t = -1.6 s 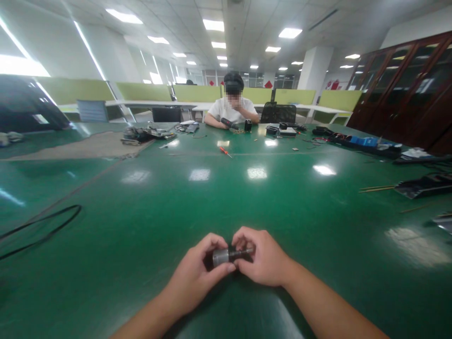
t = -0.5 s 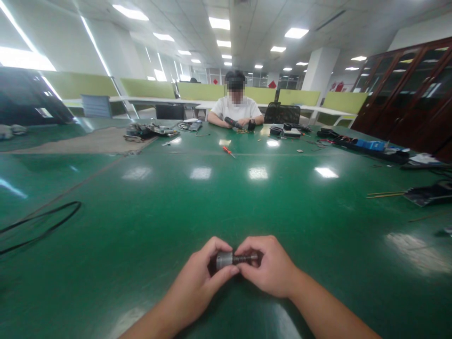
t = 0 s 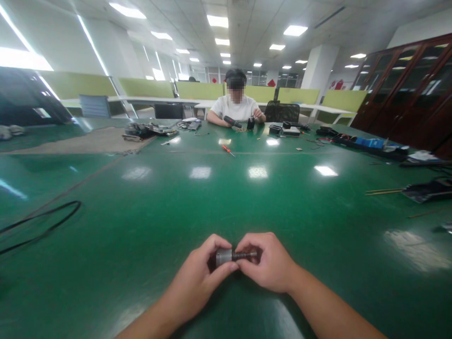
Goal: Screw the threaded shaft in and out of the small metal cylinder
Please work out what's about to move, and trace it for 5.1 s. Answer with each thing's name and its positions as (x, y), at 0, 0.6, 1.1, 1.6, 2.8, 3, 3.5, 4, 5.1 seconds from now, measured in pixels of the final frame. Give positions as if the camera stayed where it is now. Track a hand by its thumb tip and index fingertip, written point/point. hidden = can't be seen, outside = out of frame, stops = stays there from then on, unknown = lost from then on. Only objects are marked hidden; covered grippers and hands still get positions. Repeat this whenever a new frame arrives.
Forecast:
right hand: (241, 266)/(237, 262) (241, 266)/(239, 262) (242, 264)/(240, 262) (242, 263)/(242, 261) (243, 262)/(244, 260) stops

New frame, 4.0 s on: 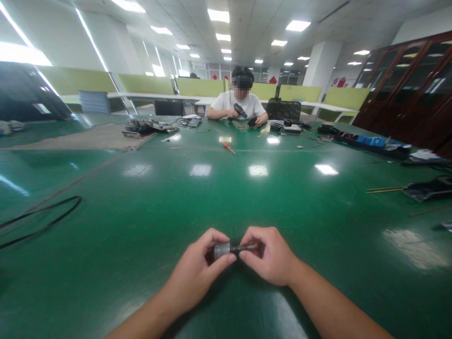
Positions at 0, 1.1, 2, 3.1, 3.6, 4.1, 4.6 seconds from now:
small metal cylinder with threaded shaft: (231, 249) (230, 248) (229, 247) (227, 244) (226, 242) (224, 241) (222, 241)
left hand: (231, 256)/(227, 249) (230, 253)/(226, 247) (230, 251)/(226, 246) (228, 248)/(224, 242) (227, 245)/(222, 240) (225, 241)/(221, 237) (221, 239)/(218, 235)
right hand: (244, 258)/(245, 256) (245, 256)/(246, 254) (244, 254)/(247, 253) (246, 250)/(247, 248) stops

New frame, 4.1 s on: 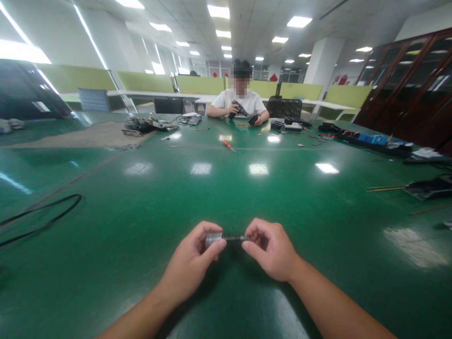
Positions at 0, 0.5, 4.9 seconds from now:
right hand: (245, 245)/(248, 245) (245, 246)/(248, 245) (237, 291)/(219, 280)

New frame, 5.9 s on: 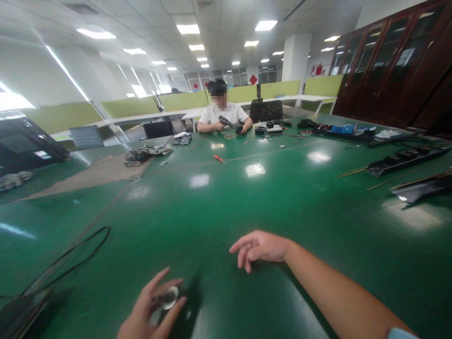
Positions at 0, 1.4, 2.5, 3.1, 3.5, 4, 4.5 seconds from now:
small metal cylinder with threaded shaft: (167, 299) (234, 243) stops
left hand: (192, 290)/(182, 267) (237, 250)/(236, 242) (237, 251)/(233, 244) stops
right hand: (248, 260)/(231, 254) (242, 256)/(238, 235) (240, 249)/(236, 246) (241, 250)/(239, 248) stops

